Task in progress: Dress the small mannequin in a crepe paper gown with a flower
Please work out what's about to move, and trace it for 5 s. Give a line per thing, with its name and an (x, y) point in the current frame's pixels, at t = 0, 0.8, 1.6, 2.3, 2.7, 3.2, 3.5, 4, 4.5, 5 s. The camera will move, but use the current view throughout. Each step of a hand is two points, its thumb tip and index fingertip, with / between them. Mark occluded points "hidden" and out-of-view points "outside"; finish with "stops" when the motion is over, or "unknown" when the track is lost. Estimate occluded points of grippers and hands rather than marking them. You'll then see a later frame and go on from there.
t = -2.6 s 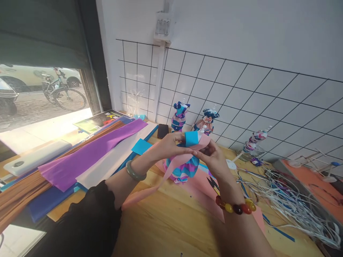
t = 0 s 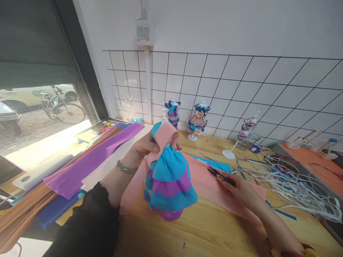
small mannequin in blue and purple tiered paper gown with pink shoulder piece: (169, 175) (179, 167) (186, 171) (186, 173) (186, 173) (185, 173) (184, 172) (185, 172) (184, 168) (188, 170)
long pink crepe paper strip: (138, 178) (142, 178) (165, 191) (163, 200) (160, 200) (159, 198) (157, 197) (158, 199) (161, 201) (161, 197)
black and yellow thread snips: (220, 176) (229, 175) (205, 186) (193, 186) (191, 187) (190, 186) (189, 186) (190, 187) (195, 189) (198, 188)
left hand: (159, 151)/(170, 146) (185, 148)/(184, 145) (198, 156)/(197, 149) (198, 158)/(199, 149) (199, 160)/(200, 151) (199, 161)/(199, 154) (200, 161)/(198, 155) (198, 160)/(197, 154) (194, 155)/(195, 149) (197, 154)/(196, 148)
right hand: (221, 182)/(218, 180) (227, 180)/(234, 187) (206, 181)/(204, 197) (194, 179)/(192, 197) (191, 178)/(190, 196) (190, 179)/(189, 196) (189, 179)/(188, 196) (189, 179)/(187, 196) (197, 183)/(197, 202) (198, 179)/(193, 198)

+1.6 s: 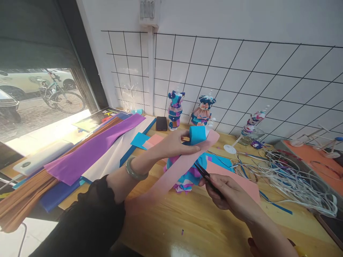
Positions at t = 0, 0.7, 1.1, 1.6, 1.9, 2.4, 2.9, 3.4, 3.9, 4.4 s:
long pink crepe paper strip: (167, 182) (164, 190) (161, 190) (160, 188) (158, 187) (159, 189) stops
black and yellow thread snips: (208, 178) (199, 178) (198, 178) (197, 177) (197, 177) (198, 178) (201, 180) (202, 180) (200, 177) (196, 175)
right hand: (208, 174)/(205, 189) (196, 171)/(193, 188) (194, 171)/(191, 187) (192, 171)/(190, 188) (192, 171)/(190, 188) (191, 172)/(188, 187) (200, 175)/(198, 193) (201, 172)/(194, 189) (196, 169)/(192, 186) (191, 168)/(195, 188)

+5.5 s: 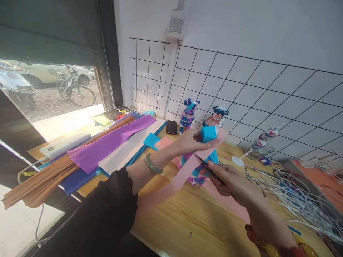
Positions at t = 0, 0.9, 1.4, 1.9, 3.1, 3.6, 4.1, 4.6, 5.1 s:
small mannequin in blue and purple tiered paper gown with pink shoulder piece: (200, 158) (198, 156) (193, 147) (193, 150) (199, 158) (196, 162) (195, 164) (197, 167) (197, 167)
long pink crepe paper strip: (173, 187) (163, 182) (179, 209) (168, 219) (221, 149) stops
black and yellow thread snips: (210, 170) (205, 167) (207, 187) (202, 207) hidden (218, 158) (220, 157) (216, 159) (215, 160)
left hand: (213, 146)/(211, 141) (210, 145)/(207, 139) (203, 133)/(199, 130) (204, 137)/(202, 134) (209, 142)/(206, 137) (204, 140)/(200, 141) (204, 141)/(199, 142) stops
right hand: (206, 161)/(205, 176) (201, 158)/(200, 171) (204, 188)/(203, 198) (198, 209)/(192, 201) unknown

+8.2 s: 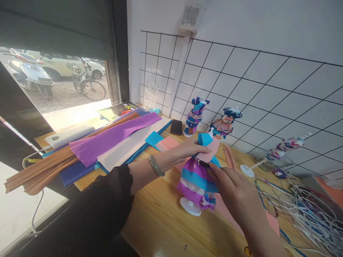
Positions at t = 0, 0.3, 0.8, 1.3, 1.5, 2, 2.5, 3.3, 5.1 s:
small mannequin in blue and purple tiered paper gown with pink shoulder piece: (200, 175) (200, 170) (206, 169) (212, 178) (212, 179) (215, 183) (215, 184) (217, 186) (250, 215)
black and yellow thread snips: (208, 167) (204, 173) (240, 168) (229, 174) (237, 179) stops
left hand: (213, 152)/(213, 149) (211, 147)/(210, 146) (217, 150)/(214, 147) (226, 162)/(222, 154) (229, 165)/(226, 155) (231, 171)/(227, 164) (230, 171)/(229, 165) (233, 171)/(233, 165) (266, 221)/(271, 202)
right hand: (213, 176)/(209, 166) (213, 181)/(208, 170) (238, 170)/(239, 170) (229, 169)/(229, 167) (248, 162)/(230, 153) (232, 171)/(225, 162) (232, 170)/(223, 163) (232, 174)/(224, 163) unknown

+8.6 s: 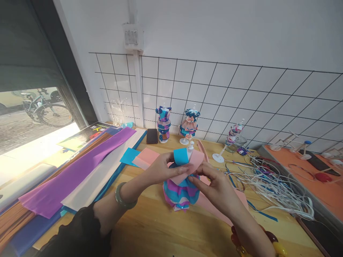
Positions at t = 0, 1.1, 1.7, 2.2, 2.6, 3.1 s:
left hand: (190, 169)/(189, 162) (189, 171)/(189, 163) (188, 171)/(188, 163) (190, 175)/(191, 166) (190, 177)/(192, 163) (193, 174)/(193, 166)
right hand: (192, 177)/(195, 181) (196, 175)/(194, 180) (198, 174)/(197, 173) (191, 174)/(189, 165) stops

